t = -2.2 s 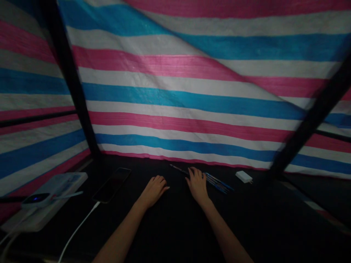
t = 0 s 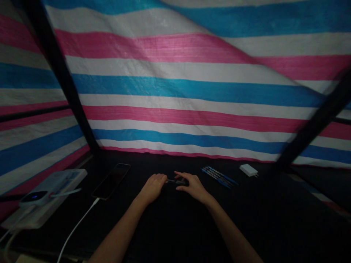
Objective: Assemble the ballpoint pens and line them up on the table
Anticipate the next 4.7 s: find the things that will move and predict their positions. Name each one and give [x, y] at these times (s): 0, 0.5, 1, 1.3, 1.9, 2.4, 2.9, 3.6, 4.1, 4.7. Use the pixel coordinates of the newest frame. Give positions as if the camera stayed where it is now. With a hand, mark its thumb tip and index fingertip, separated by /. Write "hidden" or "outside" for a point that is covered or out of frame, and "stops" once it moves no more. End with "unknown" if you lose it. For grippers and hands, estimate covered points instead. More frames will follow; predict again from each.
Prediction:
right hand: [177, 185]/[174, 174] [178, 182]/[175, 185] [178, 185]/[175, 174] [177, 187]/[175, 171] [183, 182]/[179, 182] [179, 184]/[178, 178] [181, 184]/[180, 182] [179, 181]/[179, 180] [180, 181]/[179, 183] [178, 180]/[178, 182]

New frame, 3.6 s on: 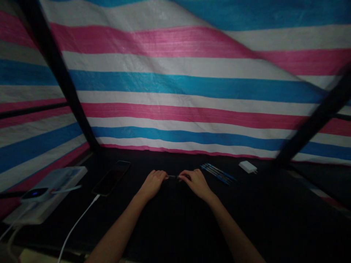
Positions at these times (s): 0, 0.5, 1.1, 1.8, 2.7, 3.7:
black ballpoint pen: [172, 177] [174, 178] [173, 177] [173, 178] [193, 171] [199, 168]
left hand: [166, 177]/[167, 180] [168, 179]/[168, 180] [169, 179]/[169, 178] [171, 179]/[173, 173] [164, 174]/[164, 174] [164, 174]/[163, 176]
right hand: [179, 178]/[179, 177] [179, 178]/[179, 180] [178, 177]/[178, 179] [178, 182]/[172, 172] [189, 168]/[193, 176] [194, 166]/[198, 169]

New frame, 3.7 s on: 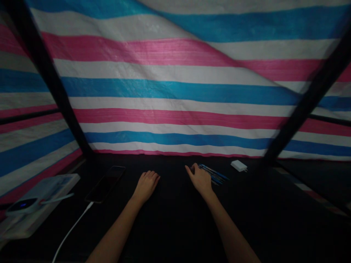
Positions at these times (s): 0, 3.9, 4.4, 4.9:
left hand: [159, 177]/[158, 180] [118, 176]/[108, 167] [103, 194]/[105, 183] [133, 174]/[133, 164]

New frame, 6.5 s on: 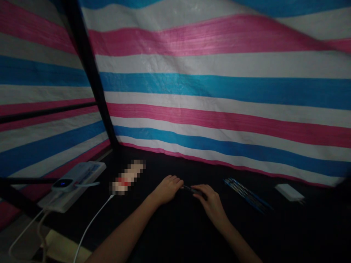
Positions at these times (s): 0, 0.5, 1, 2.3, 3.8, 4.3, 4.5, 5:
right hand: [195, 192]/[191, 187] [195, 191]/[190, 184] [193, 195]/[190, 184] [202, 189]/[196, 187] [197, 192]/[194, 190] [198, 191]/[194, 191] [198, 191]/[193, 191] [197, 194]/[195, 192]

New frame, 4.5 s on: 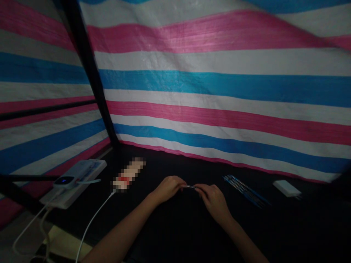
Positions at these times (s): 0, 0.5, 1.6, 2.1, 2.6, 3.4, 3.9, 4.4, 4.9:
black ballpoint pen: [190, 187] [191, 186] [214, 194] [207, 194] [207, 193] [165, 169] stops
blue ballpoint pen: [245, 192] [245, 192] [245, 192] [245, 192] [245, 192] [239, 187] [194, 188] stops
left hand: [185, 185]/[187, 185] [185, 186]/[186, 184] [186, 185]/[186, 175] [183, 180]/[179, 182] [188, 186]/[183, 188] [159, 171]/[157, 166] [189, 192]/[193, 184] [182, 187]/[185, 188] [181, 185]/[182, 187]
right hand: [198, 188]/[193, 188] [197, 190]/[194, 189] [196, 194]/[199, 198] [193, 197]/[196, 200] [192, 198]/[193, 197] [242, 191]/[242, 189] [199, 190]/[196, 189] [196, 189]/[194, 195] [198, 190]/[194, 183]

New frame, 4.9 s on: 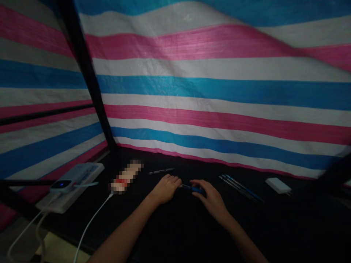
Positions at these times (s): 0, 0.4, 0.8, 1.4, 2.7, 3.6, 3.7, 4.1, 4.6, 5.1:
left hand: [178, 185]/[180, 187] [179, 187]/[180, 189] [179, 188]/[180, 190] [177, 182]/[177, 185] [182, 189]/[181, 190] [183, 187]/[182, 188] [183, 187]/[182, 188] [184, 187]/[184, 177] [183, 186]/[185, 186] [185, 190]/[186, 186]

